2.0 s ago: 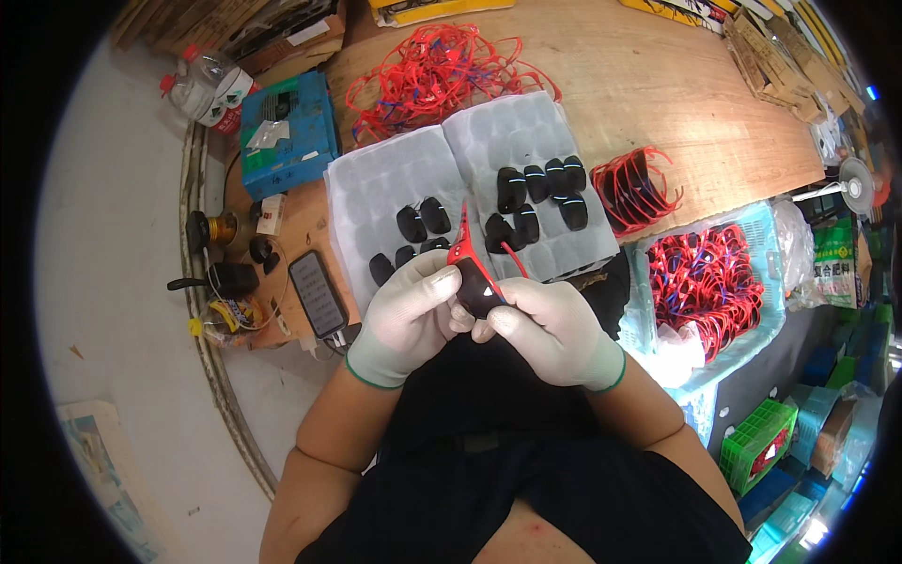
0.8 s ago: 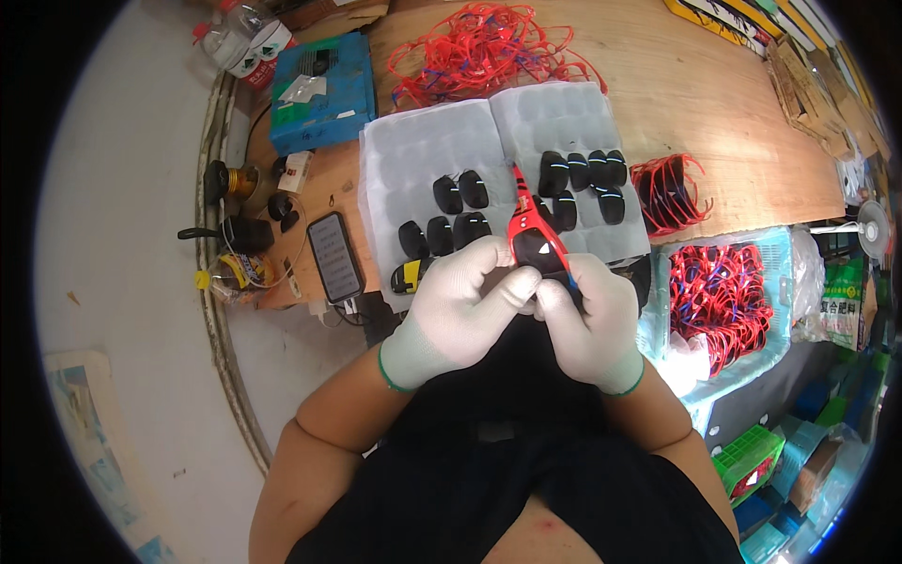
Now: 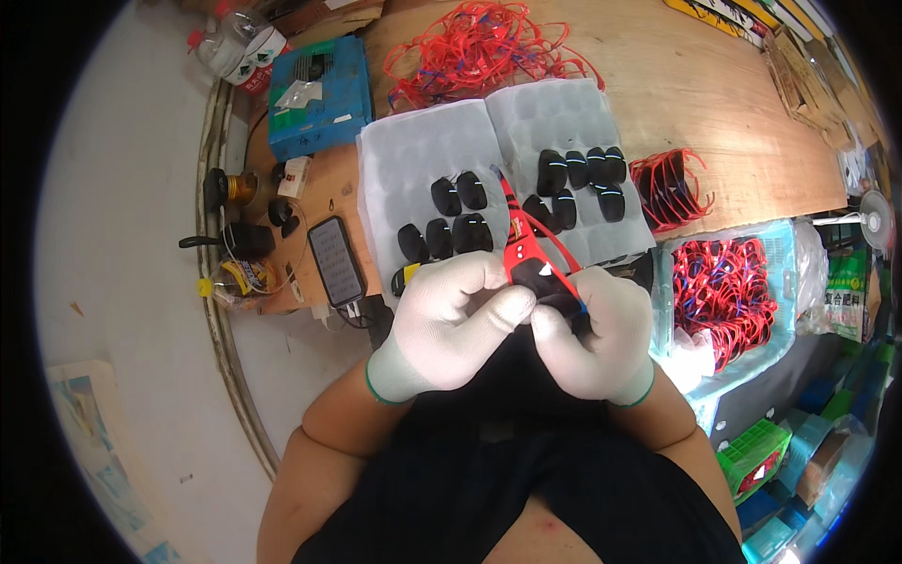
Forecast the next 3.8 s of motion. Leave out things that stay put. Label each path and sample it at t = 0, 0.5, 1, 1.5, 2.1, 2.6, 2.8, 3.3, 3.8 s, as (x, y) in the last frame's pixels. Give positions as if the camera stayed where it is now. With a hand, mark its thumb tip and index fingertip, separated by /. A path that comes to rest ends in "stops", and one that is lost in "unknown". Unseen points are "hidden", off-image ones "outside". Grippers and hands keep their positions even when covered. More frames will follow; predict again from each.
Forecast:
red and blue sunglasses frame: (555, 271) (551, 293) (677, 178) (689, 177) (697, 180) stops
red and blue sunglasses frame: hidden hidden hidden (386, 73) (401, 16) (437, 181) (455, 204) (525, 263) (524, 285)
dark sunglass lens: (540, 281) (535, 299) hidden hidden hidden hidden hidden hidden hidden
dark sunglass lens: hidden hidden hidden hidden (584, 158) (558, 157) (567, 168) (541, 277) (532, 298)
left hand: (521, 302)/(532, 292) (524, 306)/(526, 294) (503, 196)/(513, 195) (386, 70)/(374, 82) (417, 33)/(396, 19) (444, 213)/(446, 194) (464, 239)/(464, 227) (517, 307)/(531, 286) (516, 323)/(528, 314)
right hand: (537, 313)/(557, 311) (546, 319)/(573, 320) (678, 182)/(676, 181) (693, 184)/(696, 179) (584, 171)/(589, 149) (547, 160)/(556, 152) (569, 181)/(571, 159) (563, 264)/(562, 234) (548, 278)/(535, 299)

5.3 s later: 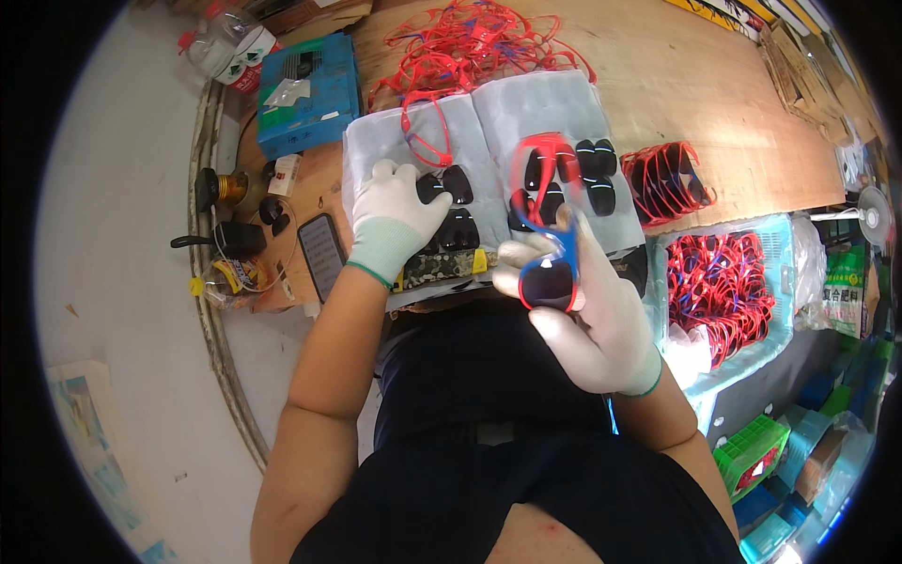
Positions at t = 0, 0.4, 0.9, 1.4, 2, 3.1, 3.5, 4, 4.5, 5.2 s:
red and blue sunglasses frame: (558, 237) (543, 261) (512, 268) (515, 258) (501, 274) (518, 268) (522, 259) (510, 279) (532, 253) (520, 267)
dark sunglass lens: (430, 189) (481, 264) (482, 268) (488, 272) (487, 296) (510, 289) (513, 272) (498, 285) (517, 270) (508, 278)
left hand: (443, 200)/(412, 180) (458, 246)/(451, 233) (446, 250)/(478, 231) (453, 251)/(471, 229) (456, 285)/(472, 258) (480, 280)/(496, 271) (484, 258)/(497, 248) (473, 267)/(484, 270) (479, 267)/(505, 260) (482, 263)/(490, 264)
right hand: (545, 310)/(550, 204) (536, 308)/(523, 256) (566, 295)/(574, 257) (540, 552)/(554, 528) (504, 348)/(499, 298) (545, 300)/(529, 315) (536, 296)/(528, 299) (523, 298)/(522, 303) (547, 275)/(523, 294) (524, 310)/(520, 299)

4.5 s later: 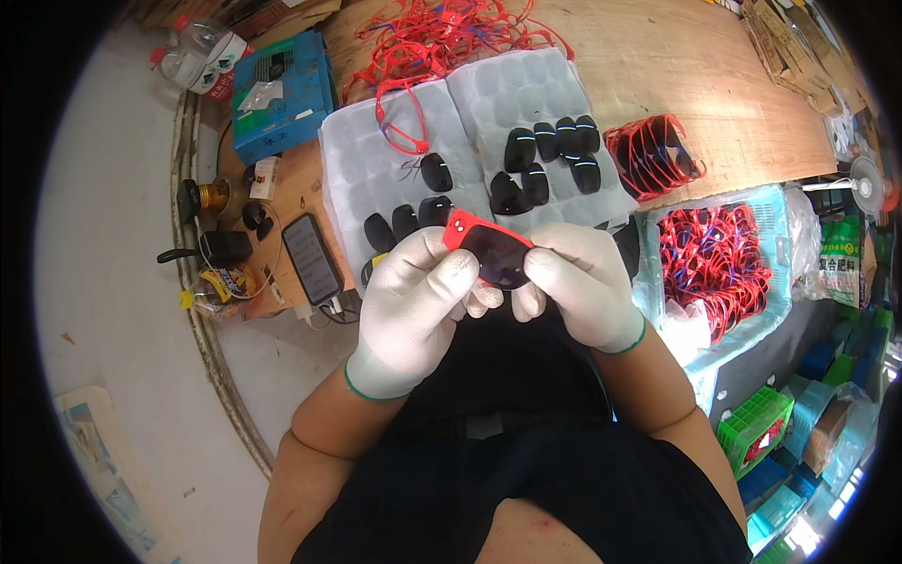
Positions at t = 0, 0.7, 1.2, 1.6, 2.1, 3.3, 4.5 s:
red and blue sunglasses frame: (510, 237) (502, 252) (516, 245) (465, 305) (511, 239) (673, 155) (680, 147)
red and blue sunglasses frame: (400, 109) (400, 109) (400, 109) (400, 109) (400, 109) (336, 85) (368, 248)
dark sunglass lens: (496, 257) (489, 265) (494, 249) (445, 312) (491, 248) hidden hidden
left hand: (456, 256)/(484, 246) (459, 251)/(470, 252) (487, 281)/(488, 283) (427, 314)/(450, 300) (476, 266)/(474, 236) (334, 74)/(327, 63) (400, 291)/(416, 265)
right hand: (530, 259)/(506, 280) (509, 297)/(504, 286) (501, 286)/(507, 276) (469, 338)/(487, 329) (507, 281)/(548, 268) (681, 131)/(666, 146) (576, 159)/(581, 133)

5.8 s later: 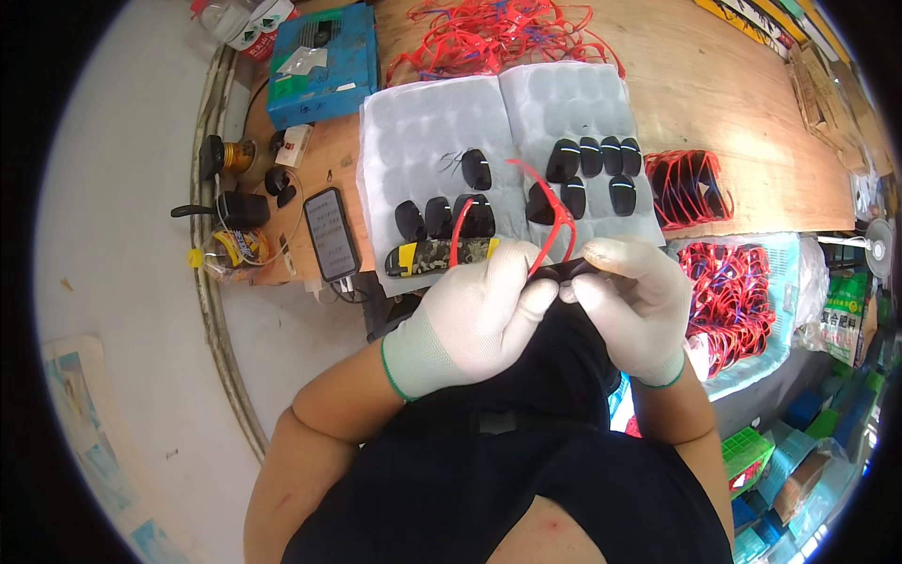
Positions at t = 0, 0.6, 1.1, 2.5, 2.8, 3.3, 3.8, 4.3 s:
red and blue sunglasses frame: (544, 251) (546, 276) (541, 274) (581, 244) (540, 264) (536, 264) (551, 257) (542, 266)
dark sunglass lens: (567, 269) (557, 287) (552, 285) (562, 301) (552, 315) hidden hidden hidden
dark sunglass lens: (410, 221) (410, 221) (410, 221) (405, 215) (489, 267) (514, 279) (533, 269) (534, 271)
left hand: (545, 300)/(536, 269) (540, 312)/(546, 306) (528, 308)/(535, 293) (409, 215)/(385, 203) (472, 257)/(458, 229) (479, 258)/(519, 256) (511, 254)/(530, 254) (516, 238)/(523, 248)
right hand: (582, 286)/(587, 248) (581, 275)/(553, 295) (564, 298)/(551, 302) (561, 322)/(563, 230) (528, 310)/(525, 275) (536, 310)/(520, 313) (556, 295)/(549, 303) (547, 293)/(540, 284)

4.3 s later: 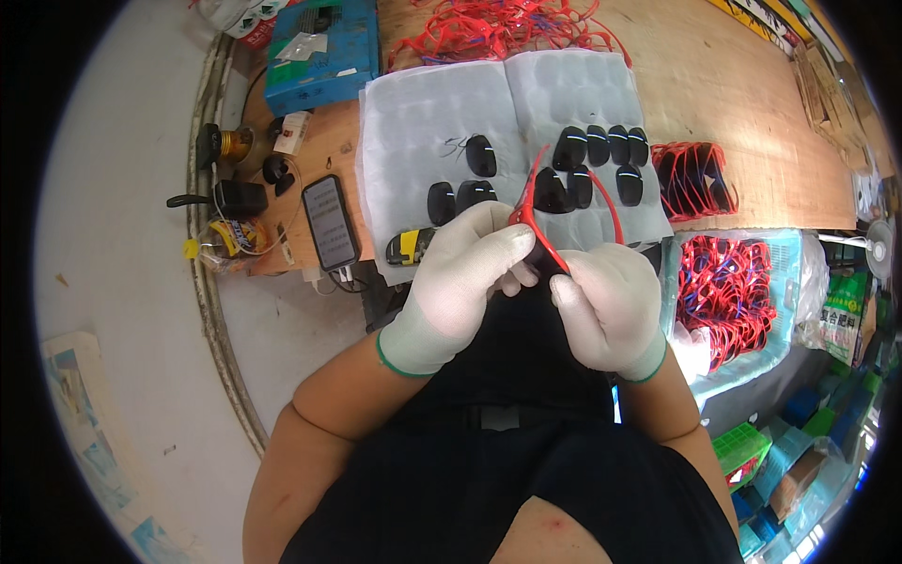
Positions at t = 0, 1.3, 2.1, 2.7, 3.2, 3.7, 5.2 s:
red and blue sunglasses frame: (552, 254) (528, 268) (580, 251) (710, 183) (718, 182) (726, 179) (726, 179)
red and blue sunglasses frame: hidden hidden hidden (409, 47) (384, 12) (408, 193) (538, 276)
dark sunglass lens: (541, 259) (520, 266) (596, 242) hidden hidden hidden hidden
dark sunglass lens: hidden hidden hidden (626, 186) (626, 186) (628, 187) (550, 292)
left hand: (524, 225)/(531, 236) (511, 297)/(511, 282) (557, 238)/(535, 229) (388, 51)/(379, 50) outside (409, 224)/(421, 197) (534, 326)/(536, 317)
right hand: (555, 282)/(548, 272) (526, 306)/(527, 290) (582, 276)/(606, 279) (716, 170)/(711, 178) (725, 164)/(721, 172) (629, 187)/(641, 177) (575, 266)/(545, 275)

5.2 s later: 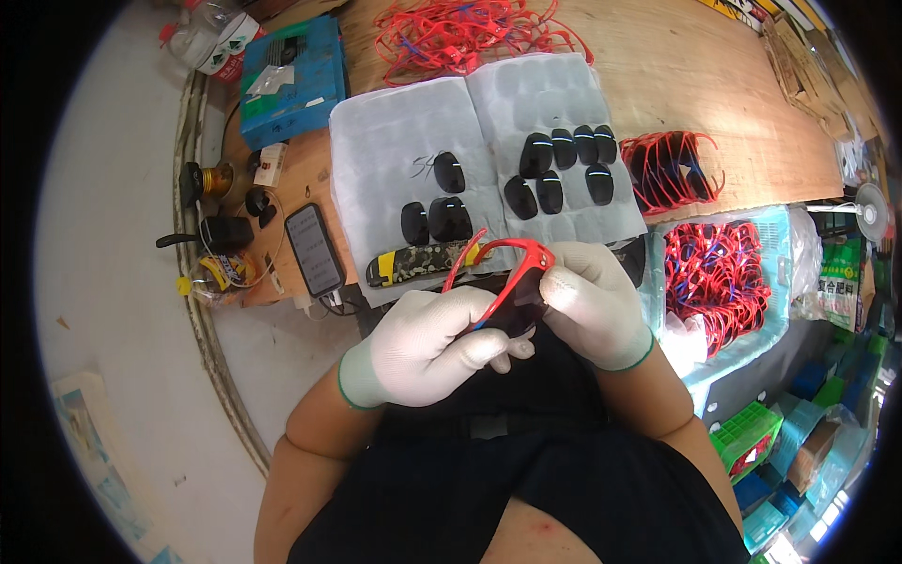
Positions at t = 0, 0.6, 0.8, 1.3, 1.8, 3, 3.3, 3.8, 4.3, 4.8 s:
red and blue sunglasses frame: (505, 289) (493, 298) (493, 287) (503, 294) (533, 328) (516, 251) (489, 278) (502, 285) (506, 288) (508, 268)
dark sunglass lens: (519, 303) (509, 301) (515, 293) (513, 304) (550, 338) hidden hidden hidden hidden hidden
dark sunglass lens: (448, 172) (448, 172) (448, 172) (448, 172) (448, 172) (481, 280) (475, 294) (495, 290) (496, 296) (492, 274)
left hand: (503, 339)/(510, 328) (492, 331)/(485, 333) (484, 324)/(487, 318) (497, 337)/(519, 292) (492, 287)/(500, 259) (465, 272)/(467, 253) (444, 277)/(482, 276) (472, 268)/(489, 269) (477, 297)/(485, 278) (485, 300)/(492, 297)
right hand: (540, 276)/(513, 287) (525, 288)/(523, 313) (519, 307)/(519, 314) (514, 321)/(509, 319) (535, 347)/(544, 322) (500, 313)/(498, 291) (501, 325)/(486, 321) (506, 314)/(496, 295) (507, 315)/(500, 297) (505, 308)/(498, 299)

